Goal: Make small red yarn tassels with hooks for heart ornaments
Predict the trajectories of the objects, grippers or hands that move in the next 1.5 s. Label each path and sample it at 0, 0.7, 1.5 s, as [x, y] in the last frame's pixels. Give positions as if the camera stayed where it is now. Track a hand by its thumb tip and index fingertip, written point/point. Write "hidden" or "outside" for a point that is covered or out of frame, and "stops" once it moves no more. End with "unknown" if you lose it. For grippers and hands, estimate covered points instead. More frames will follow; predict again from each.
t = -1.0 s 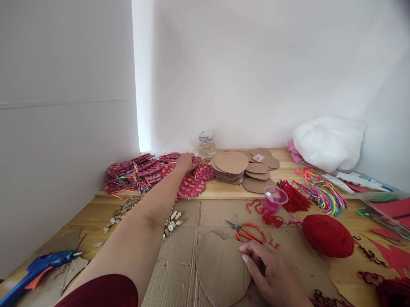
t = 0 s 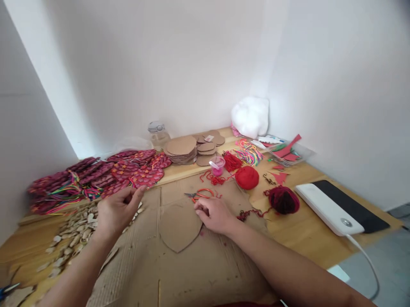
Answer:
right hand: [199, 212]/[197, 211] [199, 217]/[197, 216] [223, 181]/[222, 182]

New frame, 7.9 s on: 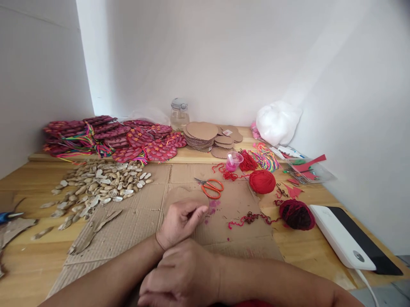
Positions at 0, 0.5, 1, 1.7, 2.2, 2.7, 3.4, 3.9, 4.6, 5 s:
thin needle with a bit of red yarn: hidden hidden [202, 183] [199, 195] [206, 193] [203, 201] [203, 202] stops
left hand: [204, 210]/[202, 217] [191, 192]/[194, 186] [195, 192]/[199, 189] [198, 192]/[204, 201] [202, 198]/[204, 202] [204, 202]/[203, 208] [203, 198]/[203, 207] [204, 205]/[202, 210] [202, 202]/[203, 205] [203, 206]/[203, 210]
right hand: outside/[147, 294] [212, 172]/[216, 172] [204, 175]/[208, 182] [202, 198]/[202, 200] [208, 198]/[205, 187] [204, 200]/[204, 203] [208, 201]/[208, 205] [206, 204]/[204, 204] [208, 203]/[208, 206] [207, 204]/[206, 208]

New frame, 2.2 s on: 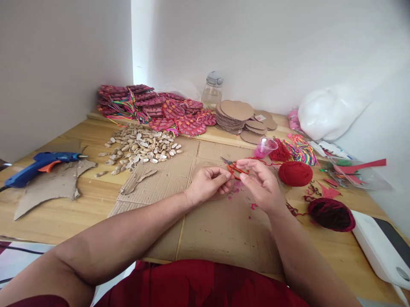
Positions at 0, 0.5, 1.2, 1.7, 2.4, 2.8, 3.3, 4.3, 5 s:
thin needle with a bit of red yarn: [238, 170] [233, 177] stops
left hand: [235, 173]/[233, 179] [236, 177]/[232, 184] [235, 174]/[231, 183] [235, 180]/[231, 185] [232, 178]/[231, 181] [232, 181]/[230, 186] stops
right hand: [240, 175]/[237, 164] [235, 176]/[233, 179] [239, 178]/[238, 181] [236, 180]/[233, 180] stops

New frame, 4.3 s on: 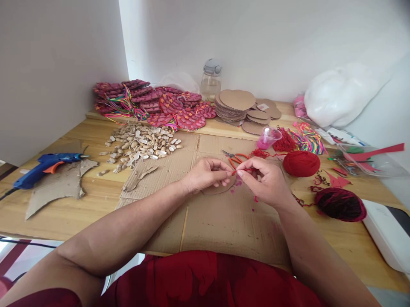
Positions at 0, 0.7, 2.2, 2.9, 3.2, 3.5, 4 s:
left hand: [234, 173]/[233, 175] [235, 175]/[233, 176] [232, 174]/[232, 177] [231, 164]/[231, 169] [232, 163]/[229, 174] [232, 163]/[230, 170] [230, 162]/[225, 171]
right hand: [240, 171]/[238, 173] [240, 172]/[236, 175] [239, 172]/[237, 175] [241, 172]/[239, 177] [239, 174]/[238, 178] [236, 177]/[235, 180] [226, 187]/[226, 191]

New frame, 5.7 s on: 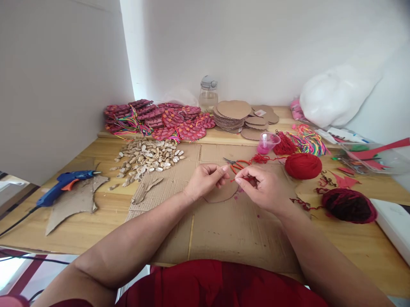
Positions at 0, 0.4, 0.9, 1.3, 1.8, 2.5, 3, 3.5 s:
left hand: [230, 166]/[229, 178] [235, 174]/[233, 184] [234, 175]/[232, 181] [235, 186]/[236, 184] [235, 187]/[233, 189] [236, 184]/[238, 179] [234, 184]/[232, 186] [238, 183]/[232, 188]

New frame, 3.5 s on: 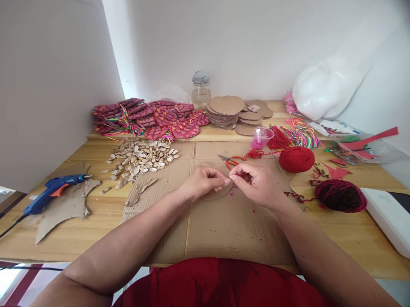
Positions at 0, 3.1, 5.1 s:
long red yarn strand: hidden [92, 209] [103, 231]
right hand: [233, 176]/[233, 180] [268, 169]/[263, 161] [312, 162]/[298, 171]

